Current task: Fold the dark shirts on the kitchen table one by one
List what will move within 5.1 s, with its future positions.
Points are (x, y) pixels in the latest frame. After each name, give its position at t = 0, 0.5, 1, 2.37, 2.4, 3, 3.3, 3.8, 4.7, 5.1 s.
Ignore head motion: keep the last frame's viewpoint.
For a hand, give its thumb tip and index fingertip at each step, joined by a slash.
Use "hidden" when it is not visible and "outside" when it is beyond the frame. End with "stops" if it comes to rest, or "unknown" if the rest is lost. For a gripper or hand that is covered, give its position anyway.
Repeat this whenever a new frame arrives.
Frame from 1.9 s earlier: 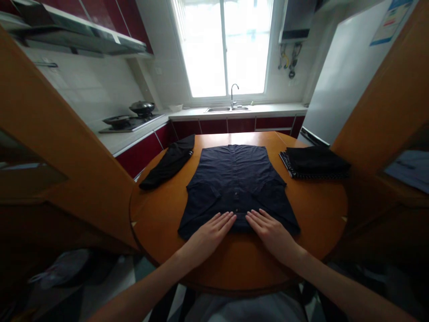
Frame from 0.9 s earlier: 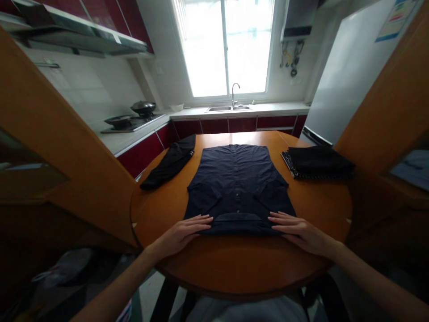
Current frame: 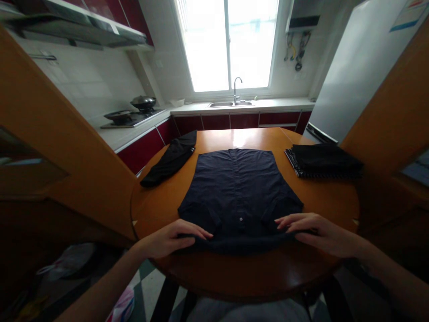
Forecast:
navy button-up shirt: (239, 194) (238, 185) (237, 181) (237, 174) (238, 174) (239, 179) (237, 179) (238, 181) (237, 178) (236, 171)
left hand: (196, 240)/(208, 240) (210, 184)/(208, 186) (212, 178)/(206, 184) (236, 199)/(241, 185) (236, 199)/(241, 185) (238, 195)/(238, 182) (240, 195)/(239, 182) (208, 178)/(206, 179) (208, 171)/(210, 170) (240, 193)/(244, 179)
right hand: (297, 237)/(286, 238) (266, 178)/(266, 180) (262, 176)/(265, 180) (238, 197)/(237, 183) (238, 196)/(239, 182) (264, 179)/(263, 174) (262, 174)/(263, 176) (266, 174)/(267, 176) (265, 169)/(264, 168) (240, 189)/(235, 176)

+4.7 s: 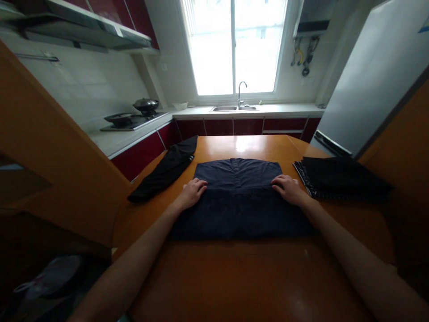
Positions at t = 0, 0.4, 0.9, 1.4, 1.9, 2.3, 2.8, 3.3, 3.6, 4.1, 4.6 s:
left hand: (207, 186)/(209, 185) (243, 217)/(248, 200) (235, 209)/(234, 192) (204, 187)/(205, 188) (207, 190)/(204, 191) (205, 187)/(203, 188) (240, 215)/(245, 199) (242, 245)/(248, 212) (215, 242)/(224, 217) (179, 240)/(190, 221) (173, 235)/(190, 228)
right hand: (273, 186)/(271, 184) (243, 212)/(237, 195) (251, 199)/(256, 187) (276, 190)/(273, 185) (277, 188)/(277, 189) (278, 184)/(278, 186) (245, 212)/(240, 196) (260, 213)/(258, 196) (275, 213)/(272, 197) (296, 235)/(289, 212) (317, 239)/(296, 232)

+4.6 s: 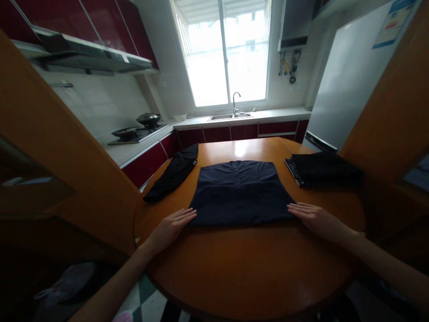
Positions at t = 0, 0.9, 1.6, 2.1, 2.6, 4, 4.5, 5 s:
navy button-up shirt: (239, 192) (242, 206) (241, 204) (242, 197) (244, 204) (242, 206) (241, 203) (240, 194)
left hand: (185, 222)/(199, 216) (211, 193)/(211, 195) (212, 193)/(210, 197) (236, 215)/(242, 202) (221, 234)/(223, 213) (179, 244)/(193, 235) (180, 211)/(183, 212) (206, 179)/(201, 181)
right hand: (303, 217)/(286, 213) (274, 192)/(274, 194) (273, 190)/(274, 192) (253, 215)/(245, 199) (275, 231)/(274, 209) (314, 241)/(298, 233) (313, 194)/(310, 194) (271, 169)/(272, 168)

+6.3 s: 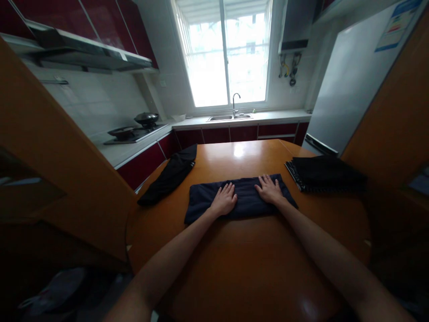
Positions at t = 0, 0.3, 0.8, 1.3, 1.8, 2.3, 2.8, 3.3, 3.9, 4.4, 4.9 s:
left hand: (236, 195)/(235, 186) (235, 194)/(236, 184) (234, 194)/(237, 184) (237, 194)/(239, 183) (220, 191)/(218, 182) (205, 184)/(201, 179) (236, 203)/(237, 192) (206, 203)/(204, 193) (204, 185)/(201, 183) (203, 182)/(200, 184) (203, 190)/(201, 186)
right hand: (256, 185)/(259, 177) (253, 182)/(256, 173) (255, 181)/(258, 174) (250, 184)/(249, 174) (251, 187)/(253, 179) (268, 178)/(272, 172) (239, 201)/(240, 191) (274, 199)/(276, 189) (270, 177)/(271, 175) (273, 173)/(277, 174) (271, 182)/(271, 178)

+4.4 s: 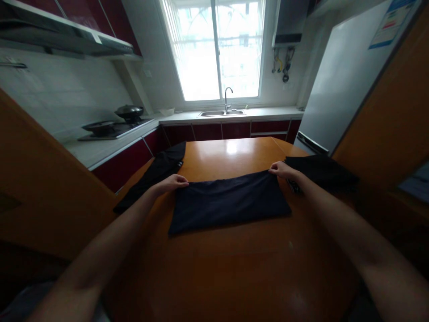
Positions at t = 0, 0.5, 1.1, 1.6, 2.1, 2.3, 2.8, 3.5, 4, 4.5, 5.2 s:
navy button-up shirt: (228, 201) (230, 203) (231, 202) (228, 173) (230, 201) (230, 205) (232, 205) (229, 204) (234, 204) (234, 205) (237, 204)
left hand: (191, 186)/(189, 188) (191, 195)/(189, 190) (192, 196)/(190, 192) (187, 169)/(185, 168) (177, 216)/(186, 211) (176, 226)/(182, 217) (233, 192)/(236, 182) (195, 196)/(186, 190) (235, 202)/(233, 189) stops
right hand: (267, 174)/(270, 175) (264, 184)/(264, 179) (265, 186)/(264, 182) (268, 159)/(268, 158) (283, 204)/(272, 202) (289, 218)/(278, 210) (235, 191)/(233, 180) (259, 190)/(268, 182) (237, 202)/(239, 189) unknown

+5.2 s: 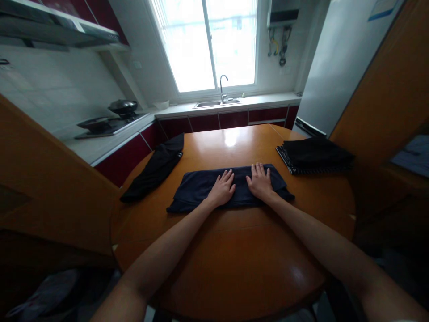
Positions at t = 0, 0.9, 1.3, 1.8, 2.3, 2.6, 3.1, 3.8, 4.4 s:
navy button-up shirt: (237, 188) (237, 187) (238, 187) (238, 188) (238, 187) (238, 188) (240, 187) (243, 186) (225, 196)
right hand: (247, 177)/(253, 166) (258, 172)/(263, 165) (271, 167)/(276, 163) (271, 170)/(276, 173) (268, 173)/(271, 174) (270, 175)/(271, 175) (274, 173)/(273, 169) (266, 156)/(265, 155) (199, 186)/(204, 173)

